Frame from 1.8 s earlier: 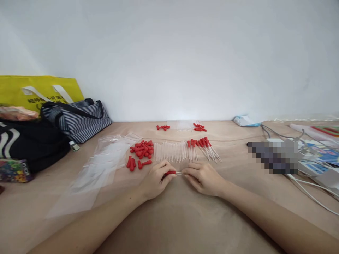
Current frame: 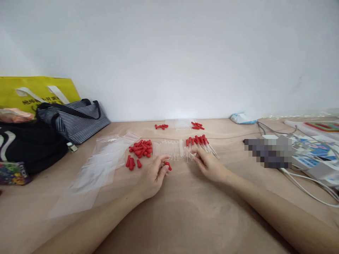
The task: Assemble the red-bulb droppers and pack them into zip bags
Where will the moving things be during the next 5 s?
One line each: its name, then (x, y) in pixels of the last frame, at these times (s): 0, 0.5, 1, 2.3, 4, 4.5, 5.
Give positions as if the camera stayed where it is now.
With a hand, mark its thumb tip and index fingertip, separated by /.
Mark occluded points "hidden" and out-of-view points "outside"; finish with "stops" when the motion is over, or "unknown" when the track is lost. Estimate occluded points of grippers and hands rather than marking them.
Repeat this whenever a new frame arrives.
red rubber bulb: (167, 166) (167, 166) (168, 167) (172, 176) hidden hidden hidden
clear glass dropper tube: (191, 155) (183, 164) (183, 167) (182, 176) hidden hidden hidden
left hand: (164, 166)/(167, 161) (168, 169)/(171, 164) (169, 168)/(172, 169) (177, 177)/(177, 182) (158, 160)/(158, 161) (151, 151)/(151, 152) (168, 172)/(172, 174)
right hand: (196, 156)/(193, 155) (190, 168)/(186, 170) (188, 169)/(187, 172) (185, 177)/(184, 180) (193, 149)/(195, 150) (197, 147)/(199, 150) (195, 165)/(195, 167)

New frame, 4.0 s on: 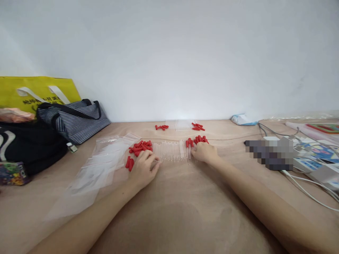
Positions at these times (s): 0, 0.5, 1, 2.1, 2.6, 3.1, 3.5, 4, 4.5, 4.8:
red rubber bulb: hidden hidden (172, 169) (171, 167) (171, 173) (171, 176) (171, 175) (196, 142) stops
clear glass dropper tube: hidden hidden (189, 161) (181, 168) (181, 172) (180, 176) (181, 175) (200, 149) hidden hidden
left hand: (158, 162)/(158, 162) (151, 152)/(151, 153) (168, 173)/(172, 175) (172, 169)/(175, 169) (174, 174)/(175, 177) (176, 177)/(176, 181) (176, 176)/(177, 179) (168, 170)/(169, 165) (169, 171)/(171, 169) (169, 171)/(171, 169)
right hand: (194, 150)/(195, 152) (197, 148)/(200, 151) (195, 166)/(195, 168) (188, 172)/(182, 170) (188, 173)/(183, 174) (185, 177)/(182, 180) (183, 176)/(180, 177) (199, 149)/(198, 147) (197, 148)/(195, 149) (195, 152)/(195, 153)

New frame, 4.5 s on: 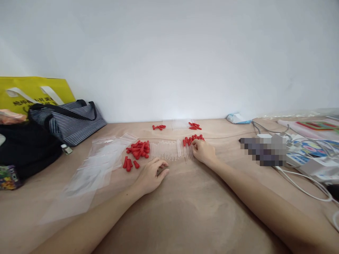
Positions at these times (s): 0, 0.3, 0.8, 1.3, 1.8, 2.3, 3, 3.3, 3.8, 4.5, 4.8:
red rubber bulb: hidden hidden hidden (138, 152) (151, 158) (167, 166) (168, 166) (169, 166) (170, 172) (169, 172) (188, 141)
clear glass dropper tube: hidden hidden hidden (189, 153) (186, 158) (184, 161) (180, 167) (179, 168) (179, 171) (177, 172) (192, 147)
left hand: (167, 170)/(169, 168) (167, 170)/(168, 168) (161, 165)/(162, 165) (142, 152)/(141, 151) (155, 156)/(156, 158) (169, 166)/(171, 169) (171, 167)/(173, 169) (172, 168)/(173, 171) (173, 173)/(174, 177) (172, 174)/(175, 177) (168, 169)/(169, 159)
right hand: (194, 147)/(193, 148) (192, 151)/(192, 152) (189, 150)/(192, 152) (195, 159)/(195, 161) (193, 162)/(191, 163) (190, 164)/(184, 162) (186, 169)/(185, 172) (185, 172)/(184, 174) (184, 174)/(184, 175) (181, 174)/(179, 174) (194, 147)/(192, 146)

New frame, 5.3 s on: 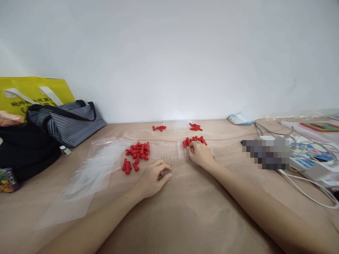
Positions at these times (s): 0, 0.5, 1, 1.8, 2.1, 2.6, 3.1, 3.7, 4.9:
red rubber bulb: hidden hidden hidden (136, 152) (139, 151) (158, 160) (167, 170) (166, 168) (168, 181)
clear glass dropper tube: hidden hidden hidden hidden (188, 160) (185, 160) (178, 167) (178, 166) (177, 179)
left hand: (170, 175)/(172, 173) (170, 175)/(172, 174) (170, 175)/(172, 173) (143, 151)/(138, 151) (143, 150)/(140, 150) (157, 161)/(156, 161) (169, 173)/(172, 172) (168, 171)/(171, 170) (173, 182)/(173, 185)
right hand: (189, 148)/(190, 150) (187, 151)/(189, 152) (191, 147)/(193, 148) (187, 150)/(189, 152) (190, 164)/(192, 166) (191, 165)/(191, 167) (186, 172)/(178, 170) (185, 172)/(178, 171) (181, 181)/(177, 182)

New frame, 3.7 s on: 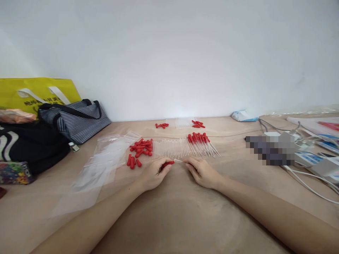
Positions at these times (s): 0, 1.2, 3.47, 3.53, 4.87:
red rubber bulb: (169, 163) (171, 175) hidden hidden hidden
clear glass dropper tube: (180, 161) (180, 173) hidden hidden hidden
red rubber bulb: hidden hidden (144, 151) (145, 152) (165, 166)
left hand: (171, 166)/(174, 165) (176, 176)/(176, 179) (149, 154)/(149, 152) (148, 154)/(149, 153) (170, 168)/(171, 163)
right hand: (188, 166)/(181, 166) (184, 175)/(180, 177) unknown

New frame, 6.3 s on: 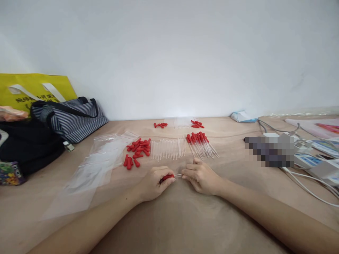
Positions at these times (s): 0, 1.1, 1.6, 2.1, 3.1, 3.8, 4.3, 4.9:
red rubber bulb: (168, 177) (187, 141) hidden hidden hidden hidden hidden hidden
red rubber bulb: hidden hidden hidden hidden (169, 173) (168, 163) (168, 170) (171, 173)
clear glass dropper tube: hidden hidden hidden hidden (179, 165) (181, 163) (181, 171) (181, 173)
left hand: (174, 178)/(174, 182) (170, 172)/(171, 171) (170, 172)/(171, 170) (162, 164)/(163, 164) (165, 172)/(170, 170) (169, 166)/(171, 166) (173, 171)/(174, 172) (174, 176)/(175, 176)
right hand: (184, 176)/(184, 181) (190, 148)/(188, 148) (186, 146)/(187, 147) (186, 144)/(186, 144) (185, 169)/(190, 169) (189, 167)/(189, 168) (188, 174)/(187, 176) (190, 173)/(190, 178)

